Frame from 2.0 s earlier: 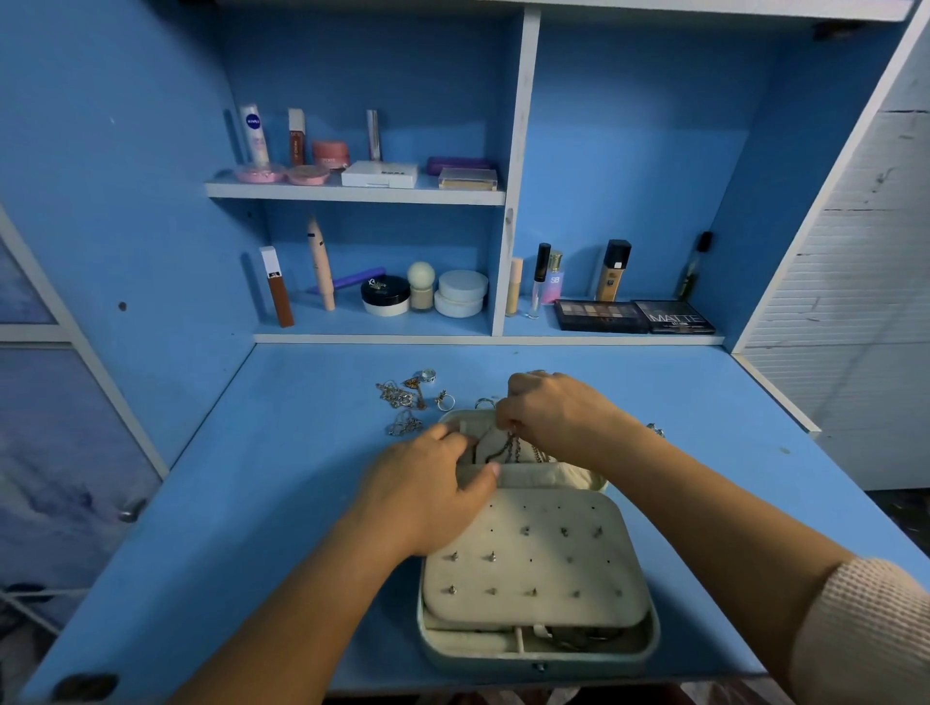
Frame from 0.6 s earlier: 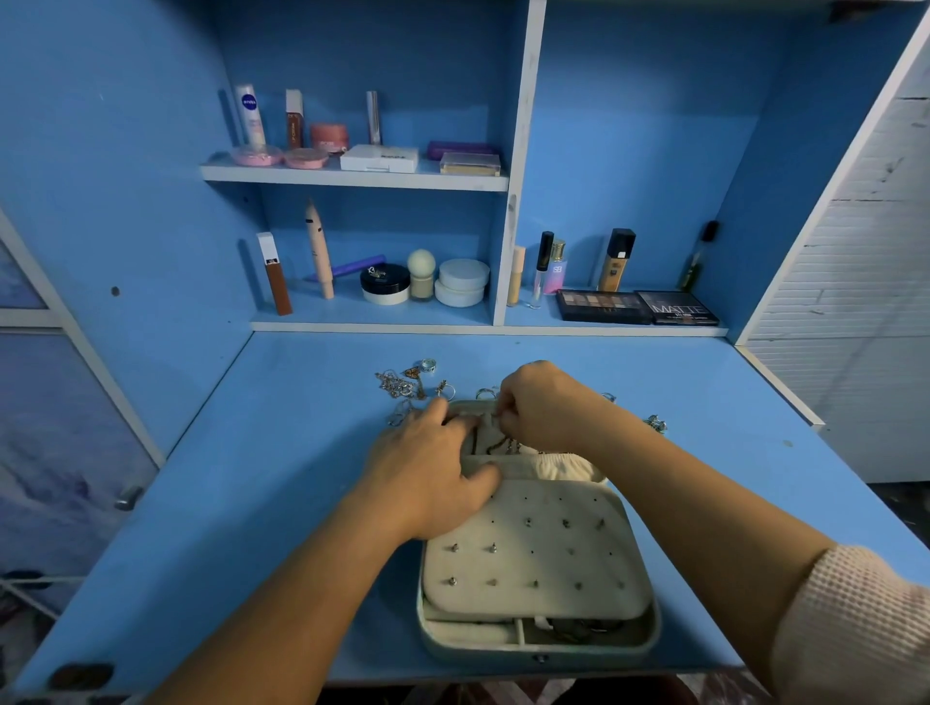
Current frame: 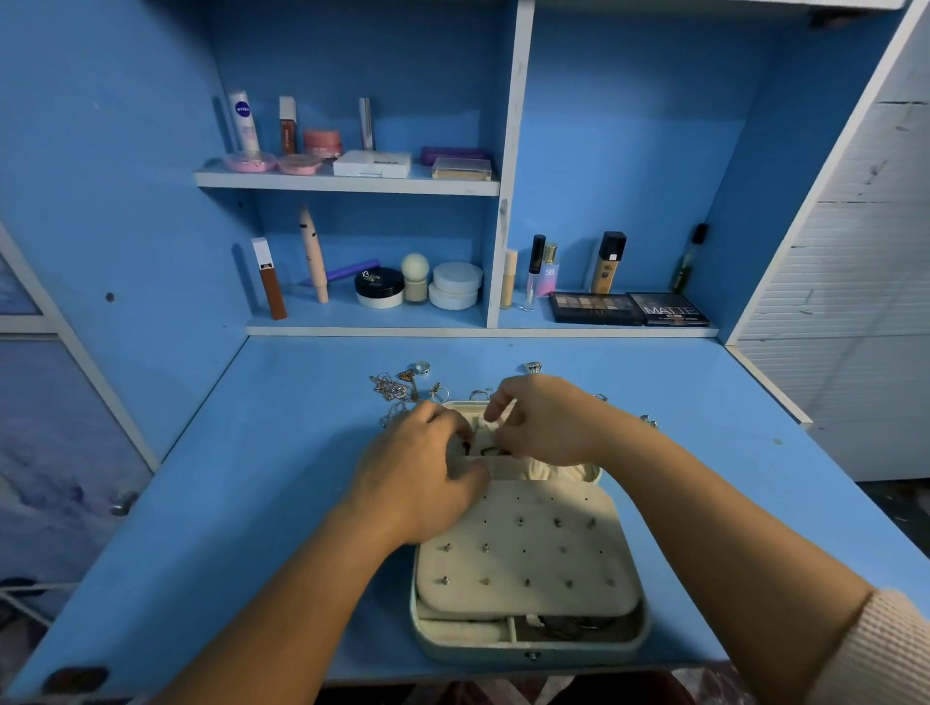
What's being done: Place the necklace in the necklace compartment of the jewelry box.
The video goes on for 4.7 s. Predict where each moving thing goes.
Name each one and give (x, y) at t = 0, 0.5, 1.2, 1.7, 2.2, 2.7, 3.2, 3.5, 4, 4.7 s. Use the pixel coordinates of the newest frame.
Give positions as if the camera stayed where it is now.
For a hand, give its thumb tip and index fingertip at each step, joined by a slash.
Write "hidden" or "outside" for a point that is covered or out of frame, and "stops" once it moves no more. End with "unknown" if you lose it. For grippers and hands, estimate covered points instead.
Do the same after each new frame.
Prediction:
thin silver chain necklace: (392, 416) (392, 416) (392, 416) (392, 416) (387, 414) (405, 411) (485, 355) (498, 343) (508, 370) (466, 380)
left hand: (492, 455)/(475, 431) (478, 463)/(461, 445) (422, 487)/(406, 438) (409, 502)/(404, 434) (404, 498)/(404, 436) (396, 418)/(398, 400) (452, 391)/(471, 400) (438, 336)/(454, 343) (508, 309)/(511, 325) (467, 353)/(464, 365)
right hand: (496, 430)/(489, 418) (494, 451)/(497, 465) (476, 457)/(467, 456) (412, 399)/(412, 397) (402, 395)/(409, 396) (429, 337)/(425, 355) (527, 274)/(525, 301) (580, 361)/(574, 380) (463, 414)/(443, 399) (462, 405)/(454, 412)

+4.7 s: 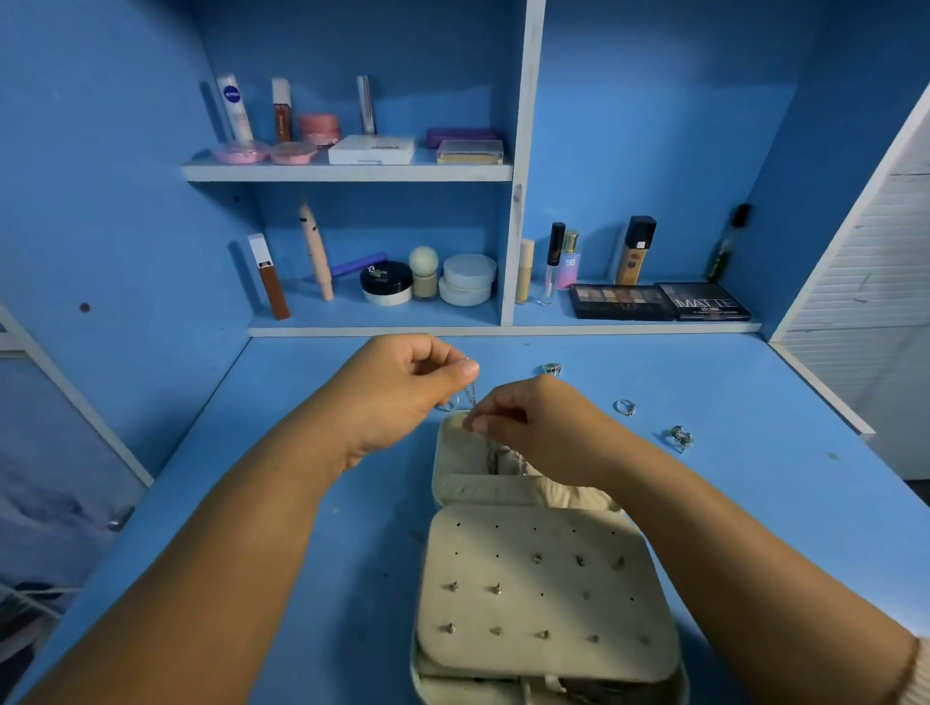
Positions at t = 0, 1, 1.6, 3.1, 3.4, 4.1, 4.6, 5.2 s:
thin silver chain necklace: (472, 400) (465, 430) (460, 431) (465, 447) (464, 451) (469, 447) stops
left hand: (475, 363)/(471, 377) (459, 399)/(460, 402) (458, 393)/(456, 395) (466, 411)/(475, 405) (462, 419)/(464, 418) (464, 419)/(466, 418) (463, 445)/(470, 415) (462, 454)/(471, 420)
right hand: (471, 419)/(462, 426) (471, 445)/(470, 452) (467, 456)/(467, 443) (463, 427)/(467, 437) (469, 422)/(484, 436) (482, 416)/(482, 419) (481, 438)/(471, 426) (503, 421)/(479, 424)

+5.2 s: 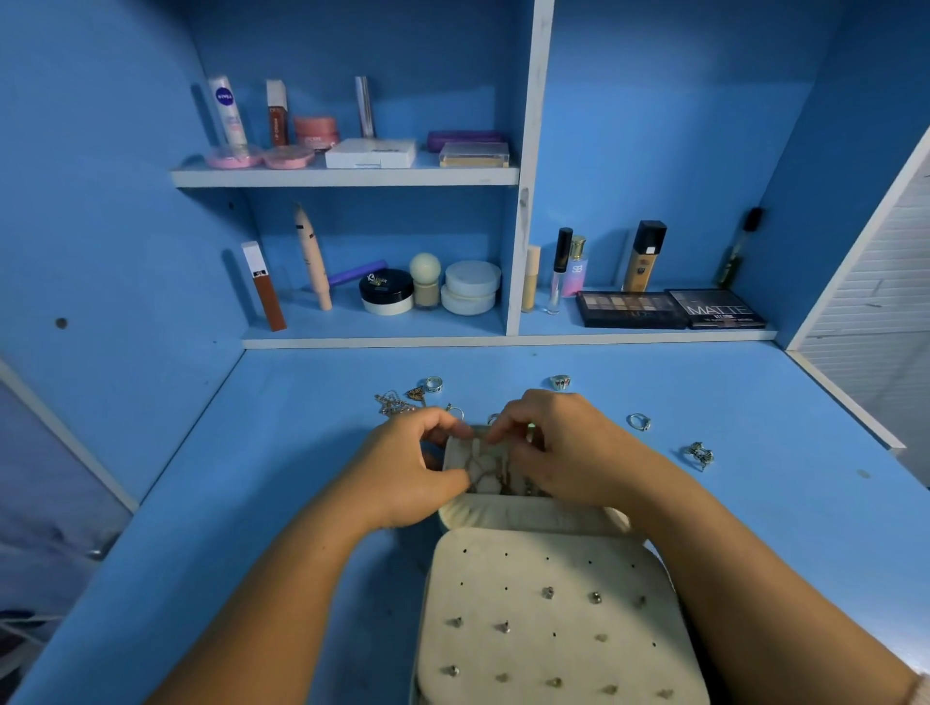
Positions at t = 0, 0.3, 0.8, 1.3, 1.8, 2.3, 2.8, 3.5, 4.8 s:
silver pendant necklace: (392, 404) (392, 404) (392, 404) (392, 404) (392, 404) (391, 407) (393, 391) (412, 310) (480, 373)
left hand: (468, 475)/(477, 438) (475, 483)/(484, 482) (494, 493)/(472, 481) (498, 501)/(465, 483) (392, 466)/(380, 431) (402, 495)/(397, 436) (395, 495)/(396, 437) (435, 363)/(435, 341) (531, 247)/(568, 251)
right hand: (511, 439)/(485, 442) (538, 432)/(521, 420) (548, 392)/(556, 392) (543, 406)/(551, 414) (513, 401)/(506, 395) (399, 407)/(404, 401) (398, 367)/(399, 368) (409, 234)/(407, 236) (470, 377)/(447, 379)

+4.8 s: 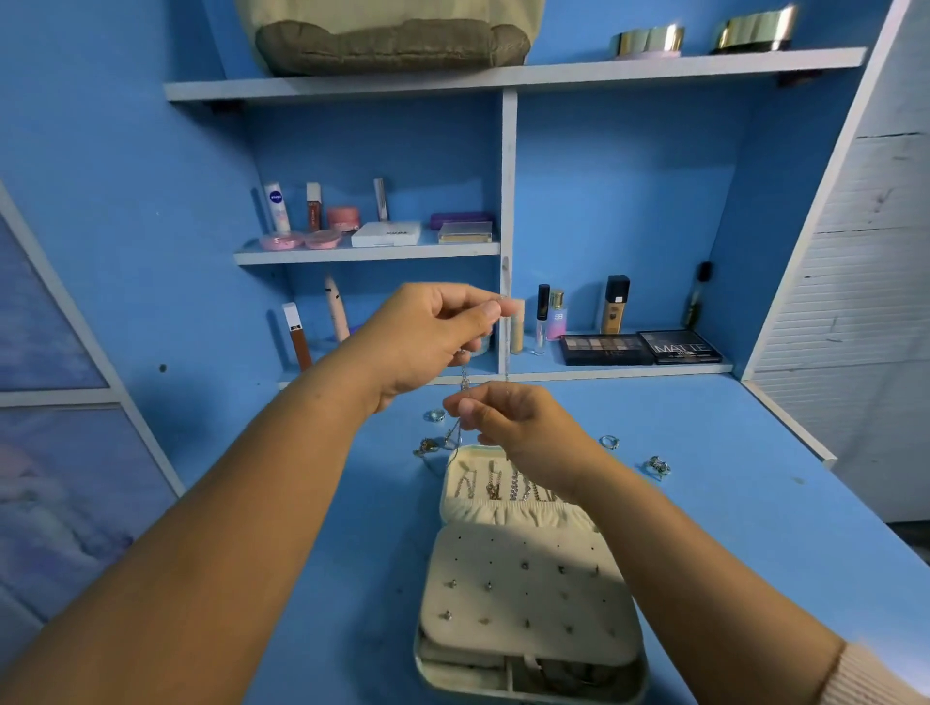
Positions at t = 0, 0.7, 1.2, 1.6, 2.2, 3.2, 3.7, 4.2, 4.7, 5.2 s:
silver pendant necklace: (462, 392) (466, 390) (491, 403) (508, 410) (529, 399) (579, 447) (579, 469) (577, 479) stops
left hand: (496, 306)/(520, 309) (478, 313)/(496, 305) (490, 379)/(513, 349) (498, 414)/(505, 405) (515, 421)/(528, 436) (575, 487)/(578, 497) (566, 480)/(576, 478) (580, 502)/(572, 494) (591, 509)/(559, 513) (595, 509)/(568, 491)
right hand: (459, 399)/(443, 402) (468, 427)/(451, 389) (496, 369)/(483, 385) (497, 358)/(505, 377) (539, 362)/(550, 380) (566, 410)/(571, 418) (568, 430)/(575, 436) (568, 449)/(572, 453) (572, 454)/(576, 446) (573, 458)/(569, 457)

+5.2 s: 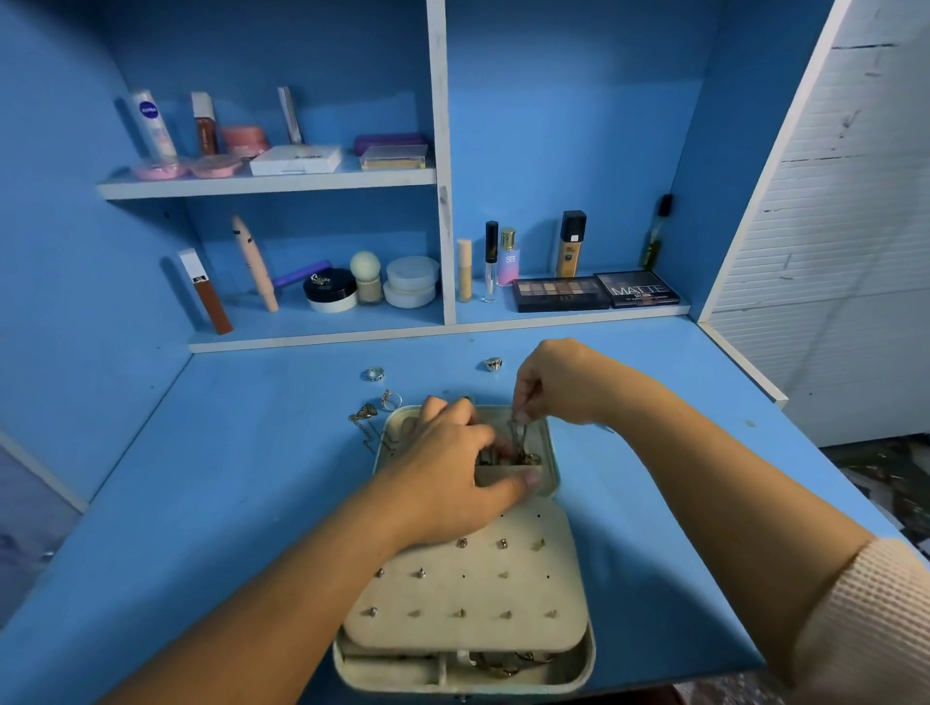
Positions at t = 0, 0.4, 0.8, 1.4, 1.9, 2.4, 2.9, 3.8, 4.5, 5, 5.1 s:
gold pendant necklace: (365, 417) (365, 417) (365, 417) (365, 417) (365, 417) (365, 417) (366, 422) (383, 334) (394, 338) (393, 380) (394, 387)
left hand: (542, 472)/(516, 451) (543, 472)/(515, 466) (543, 488)/(518, 463) (343, 444)/(331, 416) (333, 449)/(339, 409) (338, 448)/(341, 409) (339, 449)/(340, 406) (342, 368)/(350, 383) (365, 365)/(391, 399) (365, 342)/(393, 348) (383, 343)/(417, 348)
right hand: (522, 415)/(518, 414) (537, 414)/(515, 423) (535, 419)/(512, 422) (405, 396)/(397, 398) (361, 438)/(390, 420) (385, 433)/(388, 416) (382, 425)/(371, 427) (403, 286)/(440, 308) (424, 218)/(443, 247) (467, 378)/(452, 352) (423, 381)/(413, 346)

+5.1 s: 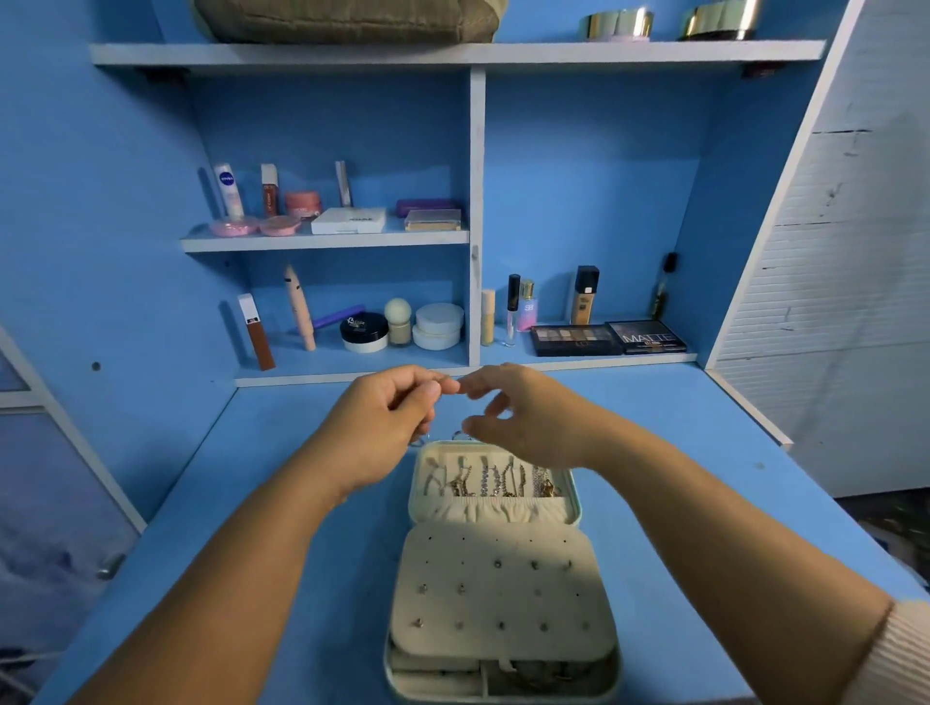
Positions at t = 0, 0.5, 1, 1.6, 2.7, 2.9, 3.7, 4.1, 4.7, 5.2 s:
gold pendant necklace: (432, 422) (436, 398) (453, 401) (458, 401) (467, 423) (471, 433) (460, 440) (466, 474) stops
left hand: (428, 382)/(458, 387) (402, 392)/(419, 400) (427, 420)/(440, 420) (450, 427)/(468, 439) (472, 466)/(479, 465) (476, 478)/(474, 474) (473, 453)/(467, 462) (460, 473)/(452, 481) (461, 472)/(451, 470) (467, 480)/(455, 492)
right hand: (461, 416)/(451, 385) (439, 382)/(444, 396) (473, 376)/(478, 385) (464, 364)/(470, 374) (471, 393)/(472, 400) (467, 393)/(469, 400) (452, 400)/(453, 405) (460, 437)/(463, 440) (453, 449)/(458, 444) (476, 443)/(459, 459)

